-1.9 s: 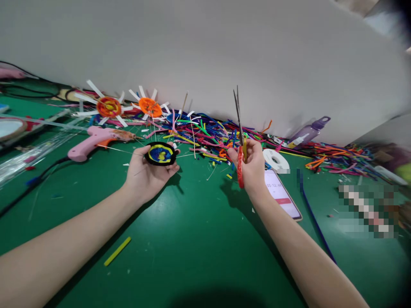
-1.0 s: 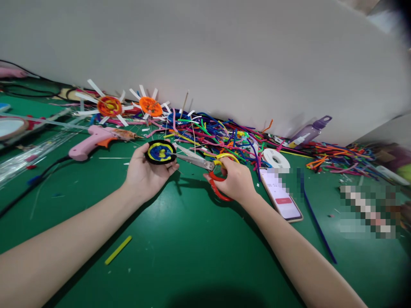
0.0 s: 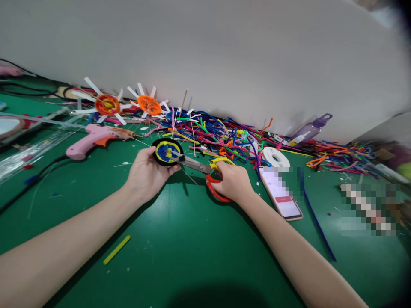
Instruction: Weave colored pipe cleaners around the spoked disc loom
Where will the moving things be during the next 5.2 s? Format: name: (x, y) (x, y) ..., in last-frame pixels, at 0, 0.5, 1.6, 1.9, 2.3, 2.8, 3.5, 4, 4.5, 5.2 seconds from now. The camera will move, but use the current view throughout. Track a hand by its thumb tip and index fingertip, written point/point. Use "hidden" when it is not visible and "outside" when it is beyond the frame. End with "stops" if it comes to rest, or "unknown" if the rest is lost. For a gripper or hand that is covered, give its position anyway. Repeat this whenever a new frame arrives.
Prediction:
spoked disc loom with black, yellow and blue weave: (168, 152) (172, 153) (177, 156) (176, 155) (170, 151) (171, 153) (185, 165) (186, 169) (187, 171) (189, 173)
scissors with red and yellow handles: (208, 169) (208, 168) (210, 170) (210, 169) (243, 156) (213, 155) stops
left hand: (158, 147)/(169, 144) (164, 153)/(174, 147) (170, 156)/(185, 155) (169, 155)/(182, 151) (164, 151)/(175, 149) (166, 149)/(177, 149) (192, 171)/(192, 161) (193, 176)/(193, 170) (194, 178)/(195, 171) (196, 181)/(200, 168)
right hand: (208, 177)/(216, 169) (201, 178)/(214, 165) (211, 179)/(215, 172) (213, 176)/(216, 174) (226, 159)/(232, 163) (219, 164)/(225, 150) (200, 174)/(198, 168) (199, 180)/(196, 176) (198, 181)/(200, 180) (195, 186)/(206, 186)

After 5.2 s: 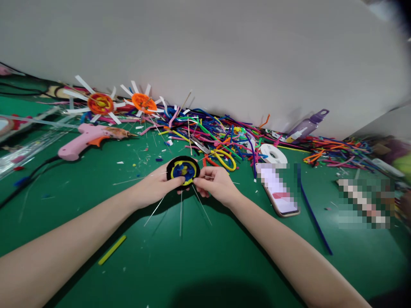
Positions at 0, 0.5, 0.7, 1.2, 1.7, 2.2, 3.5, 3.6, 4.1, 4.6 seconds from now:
spoked disc loom with black, yellow and blue weave: (184, 171) (186, 172) (187, 171) (182, 168) (183, 169) (185, 172) (182, 169) (185, 166) (190, 162) (187, 165)
left hand: (190, 179)/(195, 166) (193, 180)/(196, 169) (193, 178)/(195, 165) (189, 174)/(189, 169) (188, 174)/(191, 168) (190, 177)/(193, 165) (189, 172)/(192, 165) (187, 169)/(191, 159) (191, 181)/(186, 141) (192, 183)/(190, 149)
right hand: (190, 184)/(201, 183) (193, 182)/(202, 181) (194, 180)/(203, 180) (197, 179)/(201, 180) (192, 178)/(203, 182) (194, 181)/(205, 182) (190, 180)/(201, 182) (192, 176)/(204, 180) (198, 171)/(210, 176) (195, 174)/(206, 178)

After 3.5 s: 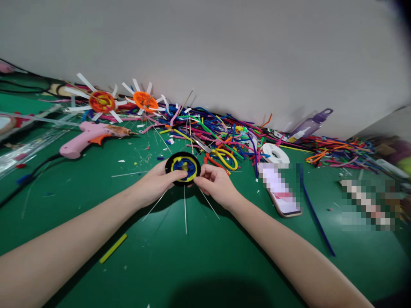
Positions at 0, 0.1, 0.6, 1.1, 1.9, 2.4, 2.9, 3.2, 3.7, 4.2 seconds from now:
spoked disc loom with black, yellow and blue weave: (184, 168) (187, 165) (192, 161) (189, 164) (189, 163) (192, 162) (191, 161) (189, 159) (191, 161) (193, 162)
left hand: (190, 171)/(193, 164) (189, 168)/(193, 157) (193, 181)/(188, 140) (194, 182)/(192, 148) (190, 180)/(193, 150) (190, 176)/(188, 142) (188, 169)/(191, 144) (183, 161)/(188, 143) (183, 162)/(190, 144) (184, 163)/(193, 145)
right hand: (192, 179)/(203, 181) (194, 176)/(205, 179) (200, 170)/(212, 176) (197, 173)/(208, 177) (204, 162)/(205, 163) (201, 165)/(208, 162) (202, 163)/(205, 160) (202, 164)/(203, 157) (201, 170)/(201, 153) (198, 173)/(200, 151)

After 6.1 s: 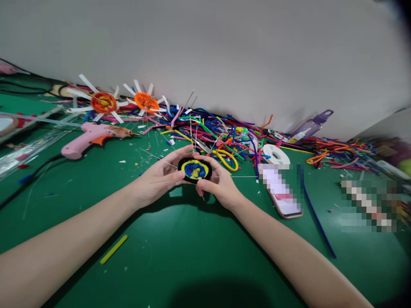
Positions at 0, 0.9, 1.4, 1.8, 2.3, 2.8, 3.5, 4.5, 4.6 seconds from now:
left hand: (189, 170)/(195, 147) (184, 162)/(195, 154) (185, 161)/(194, 153) (185, 158)/(192, 156) (185, 159)/(193, 156) (185, 159)/(188, 157) (185, 160)/(189, 158) (182, 157)/(188, 156) (183, 160)/(190, 156)
right hand: (195, 184)/(195, 159) (195, 183)/(197, 161) (201, 174)/(202, 157) (196, 179)/(199, 159) (193, 182)/(196, 157) (190, 185)/(196, 161) (190, 187)/(196, 164) (191, 186)/(198, 159) (191, 182)/(201, 155)

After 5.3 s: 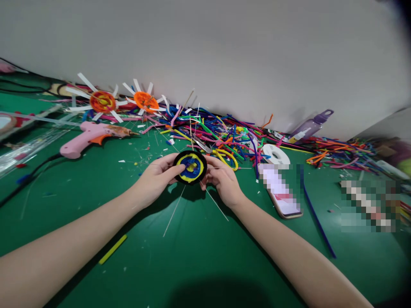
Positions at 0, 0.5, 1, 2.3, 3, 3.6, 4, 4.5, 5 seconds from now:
spoked disc loom with black, yellow and blue weave: (191, 168) (192, 173) (192, 171) (192, 173) (192, 175) (191, 176) (191, 172) stops
left hand: (189, 165)/(191, 157) (192, 168)/(199, 164) (192, 166)/(197, 163) (191, 163)/(195, 166) (191, 172)/(193, 170) (191, 167)/(192, 167) (190, 165)/(191, 166) (193, 167)/(193, 162) (191, 167)/(192, 168)
right hand: (206, 172)/(198, 159) (195, 171)/(196, 178) (196, 171)/(195, 174) (196, 170)/(188, 170) (198, 172)/(189, 169) (197, 174)/(190, 170) (196, 172)/(198, 174) (201, 167)/(208, 182) (197, 174)/(203, 188)

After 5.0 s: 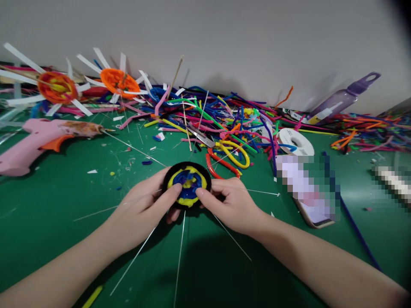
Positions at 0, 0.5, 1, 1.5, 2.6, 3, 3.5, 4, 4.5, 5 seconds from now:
left hand: (185, 183)/(188, 178) (187, 184)/(187, 179) (184, 184)/(181, 188) (182, 184)/(179, 190) (190, 190)/(174, 219) (194, 193)/(185, 207) (190, 188)/(181, 202) (188, 186)/(180, 205) (188, 187)/(181, 208) (187, 188)/(181, 204)
right hand: (196, 192)/(206, 210) (195, 193)/(204, 211) (191, 217)/(208, 214) (192, 209)/(208, 211) (193, 208)/(198, 207) (199, 204)/(193, 201) (193, 204)/(197, 201) (191, 207)/(195, 201) (188, 204)/(192, 199) (190, 206)/(192, 197)

